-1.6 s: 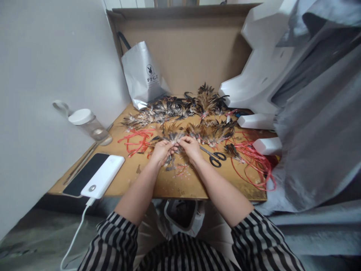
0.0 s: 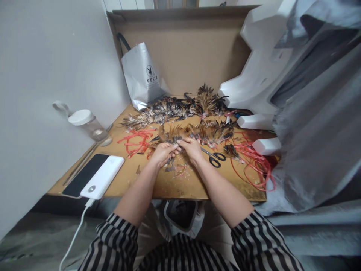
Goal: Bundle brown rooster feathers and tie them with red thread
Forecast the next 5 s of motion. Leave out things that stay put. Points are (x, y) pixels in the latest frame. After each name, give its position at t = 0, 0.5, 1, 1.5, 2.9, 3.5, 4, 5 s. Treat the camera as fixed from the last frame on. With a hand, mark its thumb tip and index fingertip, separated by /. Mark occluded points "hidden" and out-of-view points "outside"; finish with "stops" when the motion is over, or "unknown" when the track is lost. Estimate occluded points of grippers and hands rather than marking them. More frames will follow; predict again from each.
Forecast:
bunch of brown rooster feathers: (173, 137) (172, 137) (172, 137) (174, 137) (164, 136) (157, 133) (150, 132) (152, 136)
left hand: (179, 146)/(180, 149) (180, 148)/(181, 152) (181, 148)/(182, 153) (182, 148)/(181, 152) (171, 139)/(172, 140) (164, 135)/(165, 136) (156, 134)/(158, 134) (160, 140)/(161, 140)
right hand: (178, 141)/(179, 145) (176, 143)/(177, 147) (175, 143)/(177, 148) (174, 143)/(179, 149) (185, 147)/(185, 150) (181, 142)/(179, 142) (172, 144)/(170, 137) (181, 138)/(179, 140)

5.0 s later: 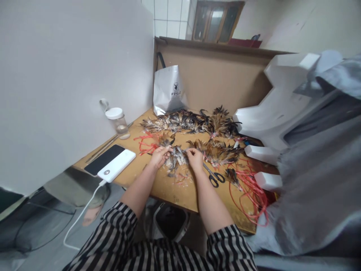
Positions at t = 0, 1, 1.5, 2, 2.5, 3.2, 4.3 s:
bunch of brown rooster feathers: (165, 142) (172, 144) (172, 147) (172, 147) (168, 144) (163, 145) (169, 149)
left hand: (171, 148)/(171, 147) (175, 153)/(178, 156) (176, 155)/(178, 159) (176, 156)/(177, 161) (171, 152)/(172, 156) (166, 151)/(168, 152) (172, 157)/(174, 161)
right hand: (188, 151)/(186, 151) (184, 150)/(185, 153) (178, 152)/(179, 155) (177, 153)/(177, 156) (182, 151)/(181, 152) (183, 158)/(182, 160) (174, 154)/(174, 154)

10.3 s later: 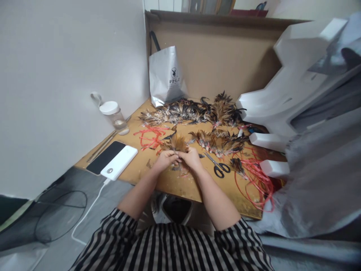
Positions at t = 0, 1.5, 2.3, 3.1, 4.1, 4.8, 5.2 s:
bunch of brown rooster feathers: (177, 145) (175, 144) (171, 142) (171, 142) (167, 140) stops
left hand: (180, 157)/(181, 158) (178, 155)/(178, 158) (175, 152)/(177, 153) (175, 152)/(177, 154) (172, 148)/(173, 150) stops
right hand: (177, 152)/(178, 153) (178, 150)/(181, 152) (177, 151)/(179, 144) (176, 154)/(175, 149) (186, 145)/(185, 145) (180, 159)/(185, 163) (184, 154)/(186, 155)

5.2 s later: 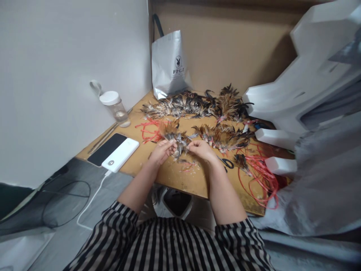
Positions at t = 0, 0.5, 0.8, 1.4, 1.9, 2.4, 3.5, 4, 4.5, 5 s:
bunch of brown rooster feathers: (169, 133) (176, 138) (172, 136) (174, 137) (172, 136) (176, 138) (169, 135) (175, 137) stops
left hand: (173, 141)/(175, 142) (179, 148)/(182, 148) (176, 146)/(177, 147) (176, 147)/(178, 146) (175, 144)/(178, 144) (180, 147)/(181, 151) (174, 141)/(177, 143) (179, 145)/(181, 149) (179, 146)/(180, 150) (179, 148)/(180, 154)
right hand: (187, 148)/(189, 149) (187, 143)/(187, 145) (190, 139)/(189, 140) (181, 144)/(181, 147) (185, 142)/(188, 146) (182, 142)/(184, 146) (184, 150)/(185, 152) (183, 141)/(184, 143) (181, 142)/(182, 144) (181, 145)/(182, 146)

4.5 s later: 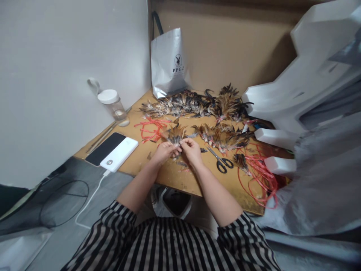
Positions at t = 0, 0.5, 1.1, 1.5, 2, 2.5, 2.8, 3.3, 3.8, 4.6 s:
bunch of brown rooster feathers: (175, 137) (175, 138) (175, 137) (175, 137) (175, 137) (176, 136) (176, 136) (173, 135) (169, 132) (172, 135)
left hand: (179, 145)/(180, 150) (179, 147)/(179, 153) (179, 145)/(181, 149) (178, 145)/(179, 150) (179, 146)/(181, 150) (180, 146)/(181, 151) (181, 147)/(183, 151) (178, 144)/(180, 149) (174, 140)/(176, 142) (177, 143)/(180, 147)
right hand: (181, 141)/(181, 143) (181, 144)/(181, 145) (182, 142)/(182, 143) (182, 141)/(183, 143) (181, 143)/(182, 144) (181, 143)/(183, 145) (181, 143)/(184, 146) (184, 140)/(184, 143) (181, 151)/(183, 153) (184, 141)/(186, 144)

